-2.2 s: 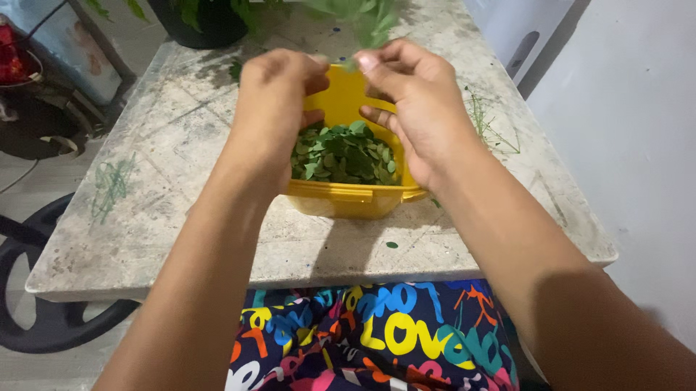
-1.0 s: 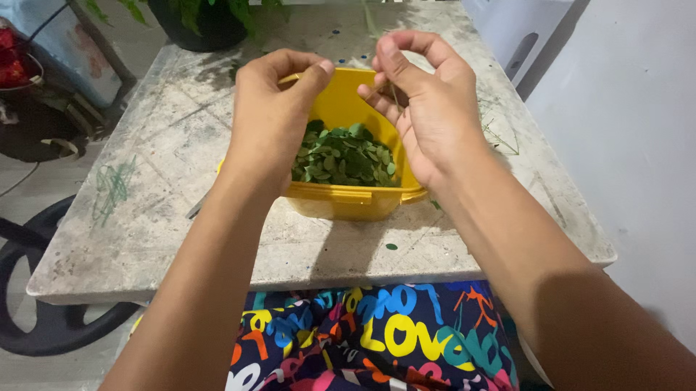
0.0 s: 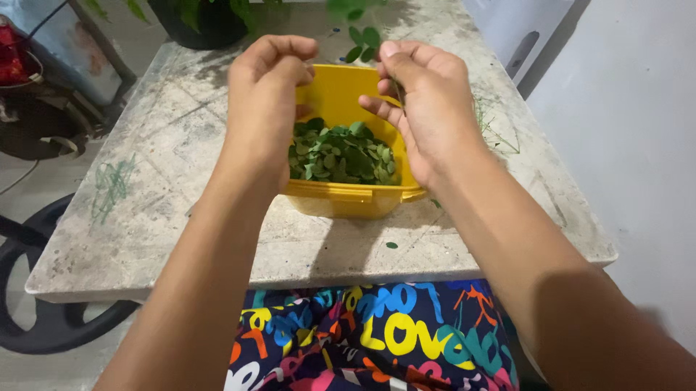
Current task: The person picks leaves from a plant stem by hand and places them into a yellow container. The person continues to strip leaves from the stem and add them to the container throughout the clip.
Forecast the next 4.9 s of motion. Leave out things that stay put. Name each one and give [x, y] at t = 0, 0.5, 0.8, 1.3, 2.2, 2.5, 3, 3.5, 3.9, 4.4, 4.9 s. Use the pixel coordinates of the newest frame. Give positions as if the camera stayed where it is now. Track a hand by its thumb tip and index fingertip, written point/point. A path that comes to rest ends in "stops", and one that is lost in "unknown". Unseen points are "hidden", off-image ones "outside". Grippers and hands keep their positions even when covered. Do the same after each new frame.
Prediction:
thin green leafy stem: [374, 39] [368, 40] [364, 43] [367, 41] [341, 43] [348, 43] [358, 45] [345, 43] [342, 46] [356, 53] [356, 57]
left hand: [300, 61]/[313, 52] [297, 52]/[300, 57] [328, 71]/[333, 67] [302, 65]/[317, 68] [329, 57]/[331, 66] [296, 56]/[305, 61] [344, 70]/[344, 79] [296, 46]/[305, 45] [327, 57]/[327, 54] [320, 56]/[325, 65] [320, 52]/[328, 65]
right hand: [386, 48]/[372, 58] [374, 59]/[365, 68] [375, 59]/[366, 67] [377, 58]/[367, 65] [354, 65]/[350, 73] [365, 62]/[361, 72] [369, 61]/[364, 68] [365, 65]/[358, 72] [347, 70]/[341, 79] [360, 65]/[355, 74] [359, 68]/[356, 78]

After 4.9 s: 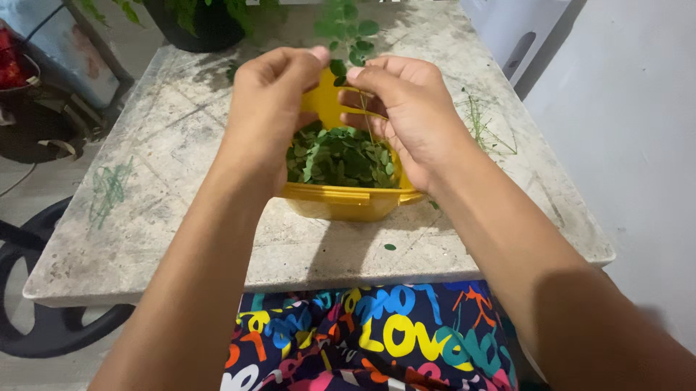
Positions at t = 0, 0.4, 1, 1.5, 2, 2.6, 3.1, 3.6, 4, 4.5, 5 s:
thin green leafy stem: [352, 60] [358, 52] [340, 73] [354, 69] [350, 82] [357, 73] [339, 107] [346, 114] [357, 121] [353, 124] [360, 121]
left hand: [317, 55]/[324, 68] [312, 54]/[323, 65] [312, 51]/[315, 54] [317, 57]/[317, 62] [298, 57]/[309, 55] [318, 57]/[331, 69] [320, 52]/[327, 70] [321, 59]/[325, 69] [300, 62]/[308, 53] [331, 64]/[334, 75] [306, 57]/[309, 72]
right hand: [356, 70]/[353, 81] [360, 69]/[355, 75] [338, 90]/[338, 86] [350, 74]/[340, 78] [356, 71]/[353, 81] [356, 72]/[350, 80] [343, 92]/[337, 98] [343, 79]/[336, 90] [354, 73]/[350, 80] [347, 79]/[341, 85] [354, 76]/[355, 80]

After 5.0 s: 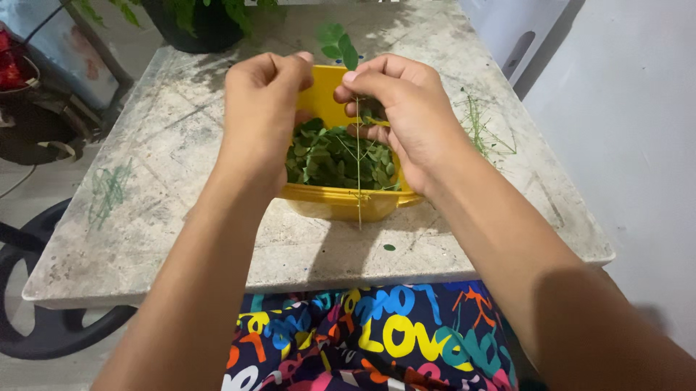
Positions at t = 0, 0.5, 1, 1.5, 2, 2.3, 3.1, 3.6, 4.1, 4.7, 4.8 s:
thin green leafy stem: [358, 122] [359, 125] [363, 133] [359, 145] [360, 147] [364, 149] [366, 145] [346, 145] [345, 73] [344, 34] [339, 38]
left hand: [304, 58]/[307, 73] [310, 60]/[317, 76] [305, 49]/[318, 65] [320, 64]/[324, 76] [315, 61]/[324, 73] [295, 59]/[308, 66] [304, 59]/[313, 97] [333, 66]/[333, 83] [270, 47]/[268, 50] [310, 57]/[306, 61] [313, 64]/[310, 70]
right hand: [351, 77]/[353, 81] [349, 79]/[349, 84] [343, 84]/[348, 89] [344, 85]/[342, 87] [346, 85]/[346, 89] [357, 81]/[352, 89] [363, 76]/[366, 83] [342, 89]/[350, 76] [387, 45]/[382, 48] [377, 40]/[349, 63] [378, 42]/[356, 46]

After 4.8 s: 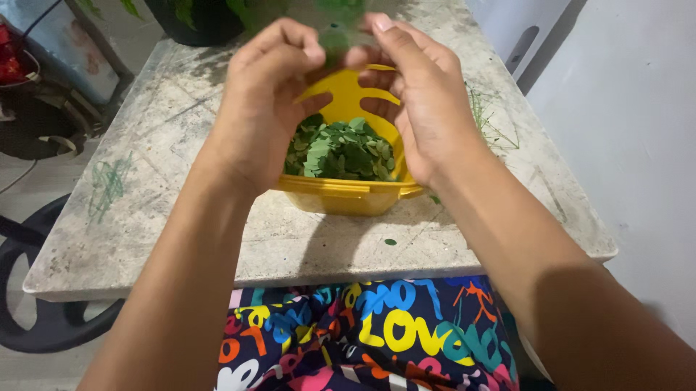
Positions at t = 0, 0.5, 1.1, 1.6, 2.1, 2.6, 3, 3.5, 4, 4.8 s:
thin green leafy stem: [341, 24] [359, 43] [351, 52] [378, 23] [385, 25] [380, 32] [386, 34] [375, 35] stops
left hand: [315, 51]/[311, 57] [321, 61]/[331, 72] [313, 56]/[320, 65] [312, 56]/[323, 60] [322, 55]/[325, 67] [283, 43]/[297, 54] [290, 44]/[293, 44] [328, 61]/[335, 75] [299, 44]/[311, 66] [323, 68]/[335, 83]
right hand: [381, 28]/[358, 32] [361, 72]/[341, 44] [364, 37]/[350, 36] [354, 51]/[356, 38] [348, 56]/[353, 45] [349, 59]/[363, 44] [356, 56]/[368, 35] [352, 50]/[362, 32] [357, 56]/[364, 41] [350, 59]/[359, 42]

